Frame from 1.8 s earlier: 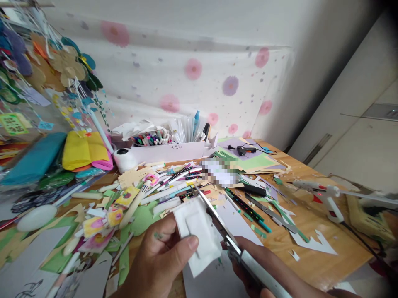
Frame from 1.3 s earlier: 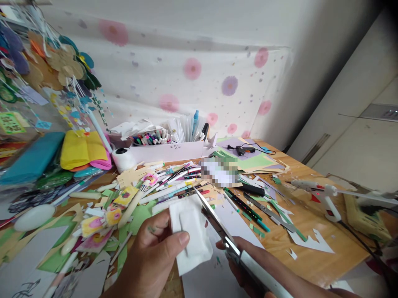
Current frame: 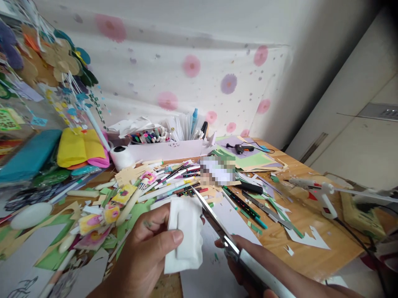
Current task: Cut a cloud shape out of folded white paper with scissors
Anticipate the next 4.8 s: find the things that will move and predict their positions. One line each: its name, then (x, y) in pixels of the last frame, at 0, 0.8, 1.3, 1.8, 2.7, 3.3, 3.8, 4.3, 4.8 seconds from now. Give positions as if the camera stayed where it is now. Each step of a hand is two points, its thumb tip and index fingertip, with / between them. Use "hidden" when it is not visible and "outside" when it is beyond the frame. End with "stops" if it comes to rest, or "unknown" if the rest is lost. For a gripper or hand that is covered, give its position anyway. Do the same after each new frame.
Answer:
folded white paper: (185, 235) (176, 235) (189, 233) (181, 221) (184, 217) (185, 216) (183, 216) (179, 206) (177, 210)
left hand: (186, 232)/(192, 227) (172, 229)/(168, 240) (183, 230)/(177, 253) (179, 215)/(175, 222) (179, 210)/(175, 215) (178, 210)/(172, 217) (178, 209)/(174, 216) (175, 201)/(173, 196) (187, 211)/(188, 204)
right hand: outside/(218, 251) outside/(219, 253) (266, 294)/(214, 262) outside/(222, 252) outside/(216, 249) outside/(217, 250) outside/(215, 247) outside/(220, 255) outside/(215, 246)

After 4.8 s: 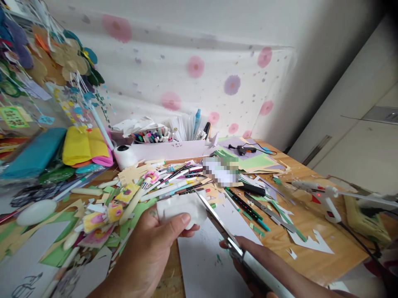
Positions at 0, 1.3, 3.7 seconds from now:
folded white paper: (182, 209) (196, 218) (177, 211)
left hand: (192, 211)/(192, 204) (201, 219)/(205, 218) (179, 209)/(176, 211)
right hand: outside/(219, 247) outside/(220, 247) outside/(222, 263)

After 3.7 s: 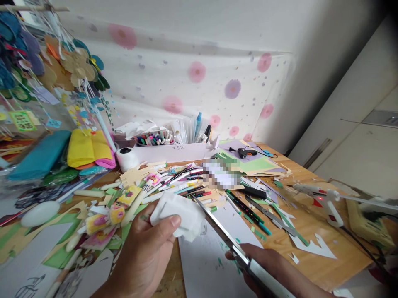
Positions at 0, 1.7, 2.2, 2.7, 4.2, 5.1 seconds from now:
left hand: (181, 211)/(178, 213) (179, 202)/(177, 184) (183, 206)/(177, 200) (181, 206)/(179, 185) (186, 210)/(185, 196) (185, 209)/(185, 215)

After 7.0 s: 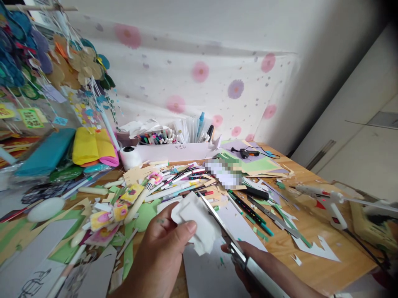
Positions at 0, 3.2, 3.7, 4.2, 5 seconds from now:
folded white paper: (197, 222) (195, 231) (198, 233) (199, 232) (208, 227)
left hand: (197, 217)/(196, 201) (197, 224)/(200, 205) (200, 225)/(204, 205) (202, 224)/(203, 217) (210, 225)/(213, 219)

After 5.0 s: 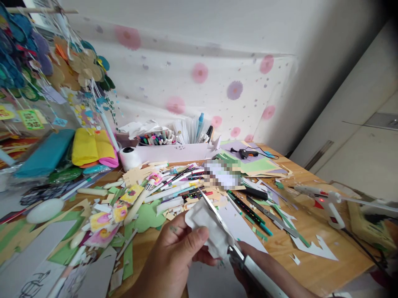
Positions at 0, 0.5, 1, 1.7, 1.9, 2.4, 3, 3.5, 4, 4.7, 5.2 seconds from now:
folded white paper: (208, 227) (207, 227) (204, 228) (208, 240) (208, 239) (198, 235) (194, 223) (187, 206) (199, 208) (212, 231) (201, 218)
large silver scissors: (238, 254) (237, 253) (237, 251) (239, 252) (239, 252) (241, 249) (241, 244) (247, 221) (292, 216) (251, 206) (230, 202)
left hand: (210, 225)/(213, 219) (210, 225)/(210, 220) (206, 224)/(207, 211) (210, 237)/(214, 223) (210, 237)/(213, 223) (200, 229)/(202, 216) (195, 215)/(195, 209) (188, 200)/(186, 201) (203, 215)/(198, 202) (217, 235)/(213, 219) (210, 223)/(204, 212)

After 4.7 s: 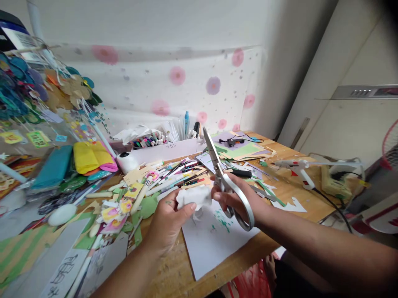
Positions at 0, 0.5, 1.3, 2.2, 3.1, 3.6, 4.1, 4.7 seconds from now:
folded white paper: (195, 199) (188, 194) (163, 184) (166, 189) (163, 189) hidden hidden (168, 190)
large silver scissors: (223, 178) (209, 179) (203, 212) (202, 209) (201, 209) (205, 214) (206, 215) (205, 208)
left hand: (198, 201)/(195, 192) (195, 197)/(191, 190) (174, 184)/(172, 184) (174, 189)/(174, 180) (171, 191)/(169, 179) unknown
right hand: (213, 196)/(216, 187) (197, 196)/(202, 184) (209, 230)/(197, 223) (205, 227)/(197, 222) (213, 226)/(195, 215) (217, 232)/(201, 212) (219, 234)/(202, 212) (213, 232)/(197, 213)

